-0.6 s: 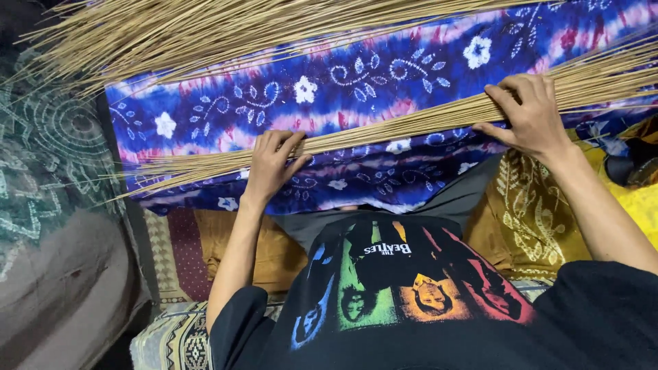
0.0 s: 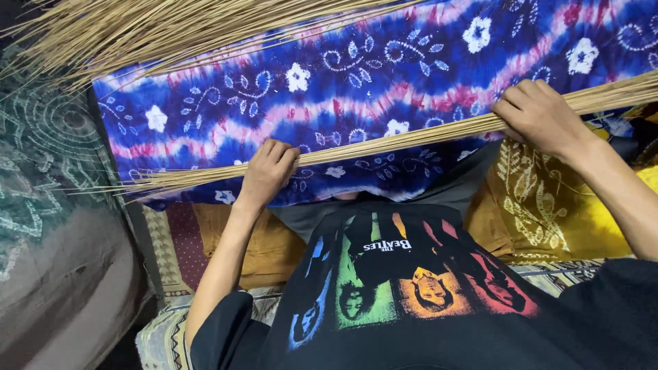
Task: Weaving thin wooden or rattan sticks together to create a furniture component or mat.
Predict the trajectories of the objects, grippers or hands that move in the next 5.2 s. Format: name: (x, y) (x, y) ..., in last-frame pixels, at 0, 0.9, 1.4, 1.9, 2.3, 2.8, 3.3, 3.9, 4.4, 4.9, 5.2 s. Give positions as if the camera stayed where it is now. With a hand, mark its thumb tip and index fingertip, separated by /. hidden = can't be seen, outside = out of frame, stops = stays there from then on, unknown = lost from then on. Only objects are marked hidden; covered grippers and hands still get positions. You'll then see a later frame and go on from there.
slim bundle of thin rattan sticks: (396, 142) (397, 104) (391, 106) stops
single long rattan stick: hidden hidden hidden hidden hidden (176, 45) (182, 63) (187, 60) (180, 55) stops
left hand: (296, 158)/(296, 150) (300, 140)/(289, 117) (309, 69)/(304, 74) (339, 19)/(338, 10) (342, 25)/(342, 17) (313, 11)/(317, 1) (307, 19)/(317, 18) (265, 18)/(275, 17) (324, 5)/outside stops
right hand: (498, 122)/(498, 106) (486, 101)/(504, 54) outside outside outside (357, 8)/(358, 5) outside outside (365, 1)/outside outside outside

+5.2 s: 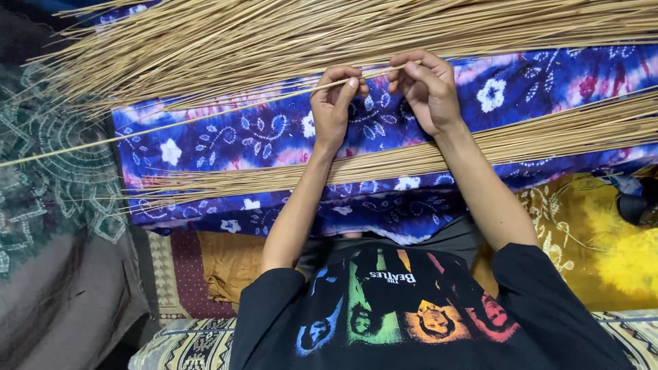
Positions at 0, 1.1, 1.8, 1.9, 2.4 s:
single long rattan stick: (211, 115) (212, 111) (217, 110) (217, 106) (223, 105)
left hand: (355, 83)/(357, 72) (352, 77)/(359, 68) (343, 76)/(349, 66) (346, 76)/(353, 67) (340, 75)/(343, 65)
right hand: (408, 67)/(397, 60) (406, 64)/(400, 55) (413, 59)/(403, 51) (403, 66)/(397, 54) (419, 54)/(414, 47)

